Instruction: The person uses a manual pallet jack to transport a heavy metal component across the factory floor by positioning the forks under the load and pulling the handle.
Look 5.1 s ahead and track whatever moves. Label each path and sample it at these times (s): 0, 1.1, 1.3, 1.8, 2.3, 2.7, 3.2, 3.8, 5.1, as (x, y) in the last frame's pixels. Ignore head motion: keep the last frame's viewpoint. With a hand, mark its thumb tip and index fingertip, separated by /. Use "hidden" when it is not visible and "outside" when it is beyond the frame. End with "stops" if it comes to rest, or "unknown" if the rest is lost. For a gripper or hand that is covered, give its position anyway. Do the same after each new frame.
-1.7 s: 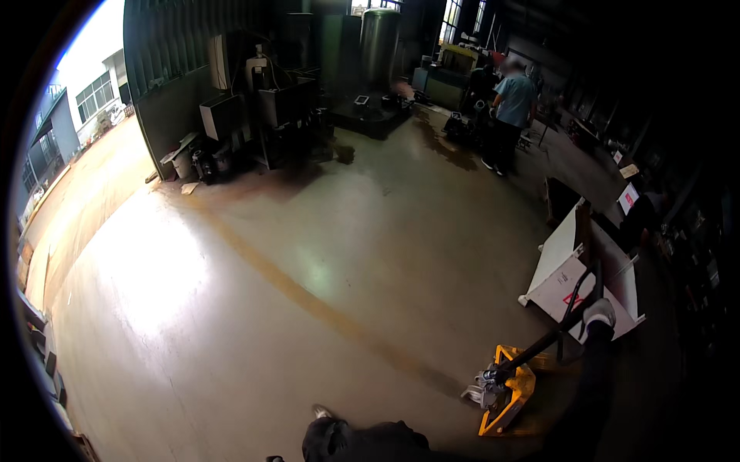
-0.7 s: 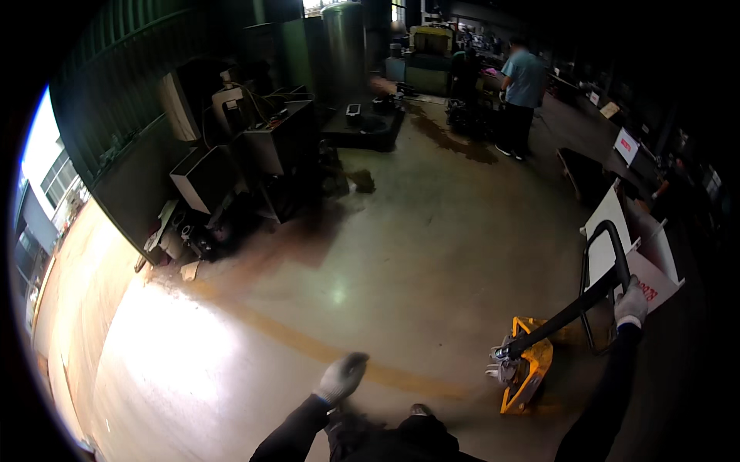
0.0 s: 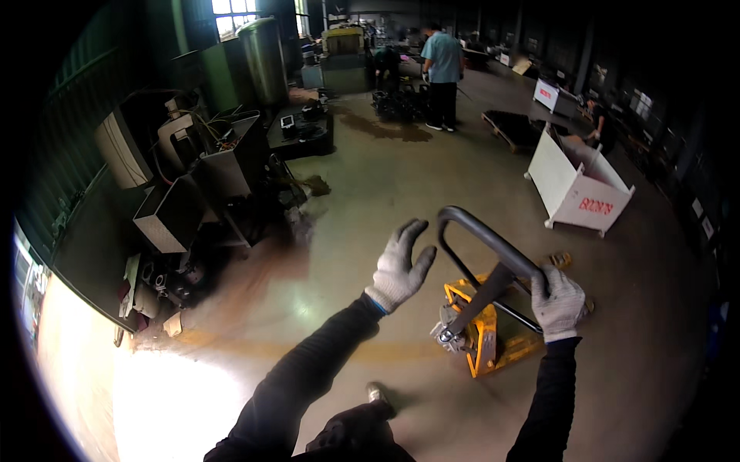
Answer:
yellow manual pallet jack: (481, 321) (394, 425) (393, 437) (397, 435) (478, 459) outside (585, 426) (632, 375) (604, 204)
left hand: (430, 251)/(422, 224) (325, 414)/(329, 414) (352, 388)/(359, 379) (486, 402)/(494, 399) (597, 414)/(592, 414) (640, 430)/(640, 427) unknown
right hand: (537, 273)/(545, 269) outside outside outside outside unknown

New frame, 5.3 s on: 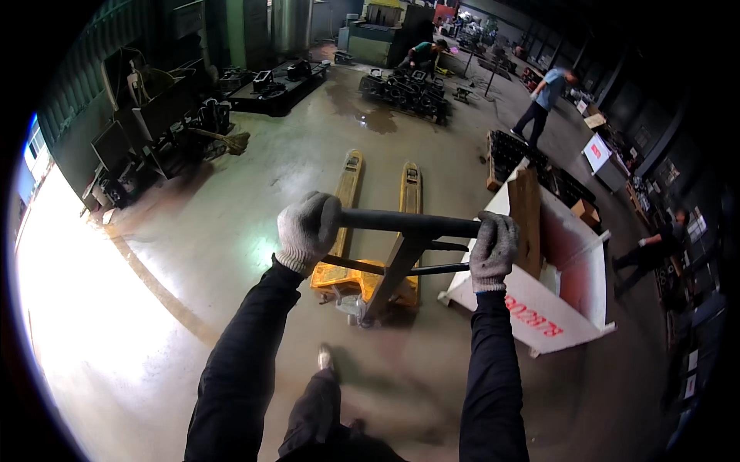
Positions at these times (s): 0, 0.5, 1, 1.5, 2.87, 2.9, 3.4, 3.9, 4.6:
yellow manual pallet jack: (370, 281) (372, 153) (389, 94) (386, 74) (391, 50) (391, 50) (385, 54) (390, 58) (393, 60)
left hand: (333, 205)/(334, 208) (338, 111)/(339, 116) (356, 68)/(355, 76) (374, 57)/(375, 61) (379, 46)/(381, 49) (379, 46)/(381, 49) (385, 51)/(383, 54) (369, 68)/(369, 68) (373, 66)/(371, 70)
right hand: (486, 220)/(482, 217) (446, 129)/(443, 128) (433, 88)/(431, 88) (440, 67)/(438, 71) (431, 57)/(429, 63) (431, 57)/(430, 63) (435, 61)/(433, 66) (421, 75)/(420, 81) (415, 75)/(419, 82)

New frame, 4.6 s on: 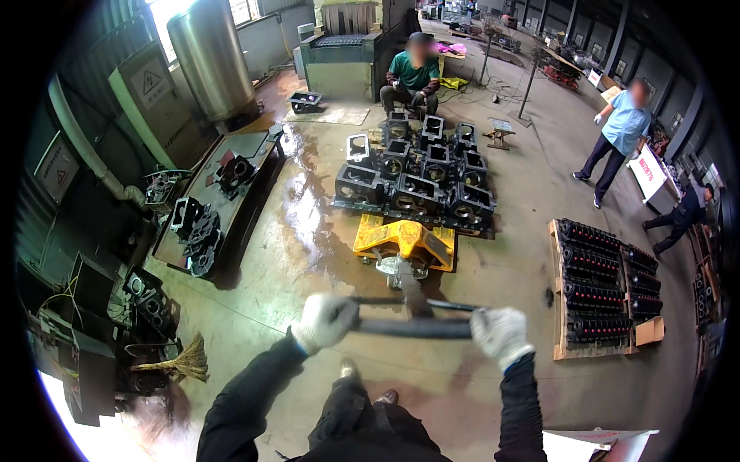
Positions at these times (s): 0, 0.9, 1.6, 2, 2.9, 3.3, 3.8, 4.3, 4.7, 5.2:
yellow manual pallet jack: (405, 244) (381, 267) (398, 272) (408, 261) (395, 264) (406, 260) (418, 280) (395, 260) (393, 271) (386, 260)
left hand: (352, 309)/(350, 319) (364, 386)/(352, 390) (366, 373)/(351, 377) (356, 430)/(350, 428) (359, 391)/(352, 391) (348, 420)/(340, 420) (355, 339)/(348, 345) (356, 424)/(349, 423) (377, 398)/(368, 400) (387, 423)/(384, 420)
right hand: (473, 312)/(483, 328) (419, 388)/(429, 402) (418, 376)/(430, 388) (396, 428)/(404, 435) (418, 393)/(425, 403) (395, 423)/(402, 430) (428, 353)/(434, 366) (481, 362)/(499, 349) (347, 250)/(361, 225) (447, 407)/(453, 412)

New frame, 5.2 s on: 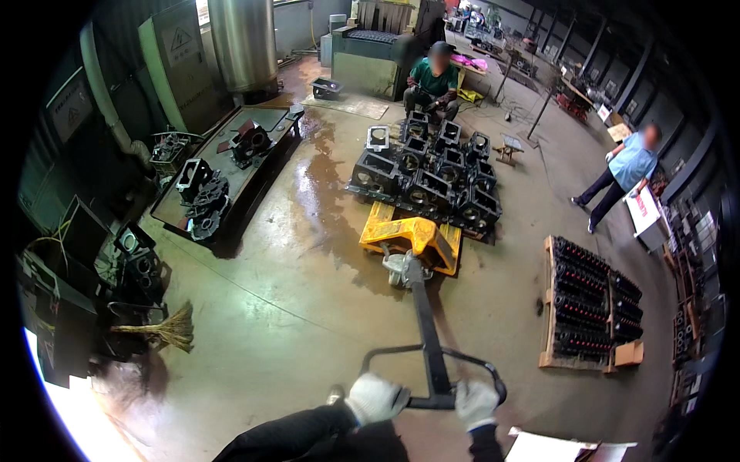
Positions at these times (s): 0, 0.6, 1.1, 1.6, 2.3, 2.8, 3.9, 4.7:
yellow manual pallet jack: (414, 239) (421, 242) (413, 242) (412, 243) (421, 241) (439, 255) (438, 250) (443, 257)
left hand: (401, 400)/(397, 398) (410, 347)/(394, 354) (374, 403)/(362, 405) (365, 414)/(354, 416) (363, 412)/(353, 414) (396, 314)/(381, 321) (385, 414)/(377, 418) (406, 376)/(393, 383)
right hand: (458, 386)/(463, 392) (474, 350)/(479, 361) (432, 408)/(439, 415) (429, 417)/(432, 426) (423, 416)/(428, 423) (478, 329)/(480, 344) (435, 410)/(441, 417) (463, 374)/(468, 381)

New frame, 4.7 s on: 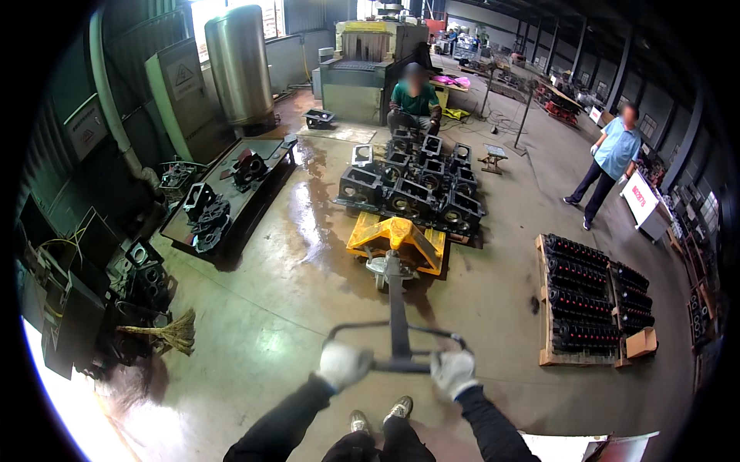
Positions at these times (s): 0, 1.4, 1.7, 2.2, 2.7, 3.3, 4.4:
yellow manual pallet jack: (398, 239) (424, 246) (425, 251) (432, 248) (431, 258) (417, 256) (421, 246)
pallet of black metal housings: (413, 185) (449, 196) (455, 197) (459, 196) (461, 208) (440, 201) (444, 191)
left hand: (369, 356)/(359, 364) (403, 370)/(394, 375) (373, 354)/(360, 363) (331, 326)/(334, 317) (333, 317)/(334, 315) (355, 352)/(348, 353) (394, 356)/(386, 354)
right hand: (432, 356)/(439, 365) (451, 356)/(457, 364) (428, 355)/(432, 356) (414, 334)/(417, 332) (400, 333)/(406, 332) (414, 351)/(421, 361) (451, 340)/(456, 341)

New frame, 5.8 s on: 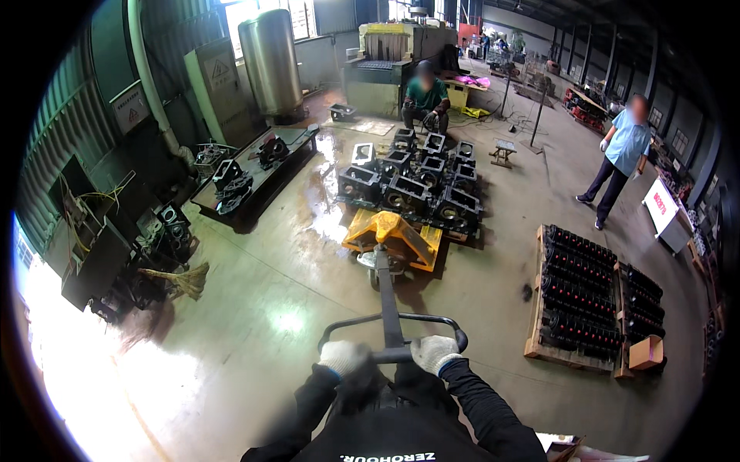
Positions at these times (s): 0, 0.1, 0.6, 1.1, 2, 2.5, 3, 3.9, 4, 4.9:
yellow manual pallet jack: (391, 236) (391, 238) (373, 254) (367, 246) (347, 201) (347, 204) (336, 211) (334, 223) (334, 222) (351, 206)
pallet of black metal housings: (413, 182) (411, 185) (389, 202) (385, 185) (362, 147) (362, 149) (348, 153) (347, 163) (347, 162) (360, 145)
left hand: (365, 350)/(358, 354) (361, 355)/(354, 356) (341, 371)/(335, 372) (290, 344)/(280, 353) (281, 250)/(272, 254) (293, 240)/(285, 249) (297, 242)/(286, 256) (293, 269)/(285, 284) (292, 271)/(284, 286) (351, 169)/(341, 189)
right hand: (413, 344)/(422, 350) (409, 350)/(417, 355) (394, 371)/(404, 383) (334, 369)/(354, 373) (311, 299)/(338, 297) (318, 281)/(343, 279) (324, 287)/(349, 284) (323, 318)/(349, 314) (322, 319)/(349, 315) (391, 194)/(416, 196)

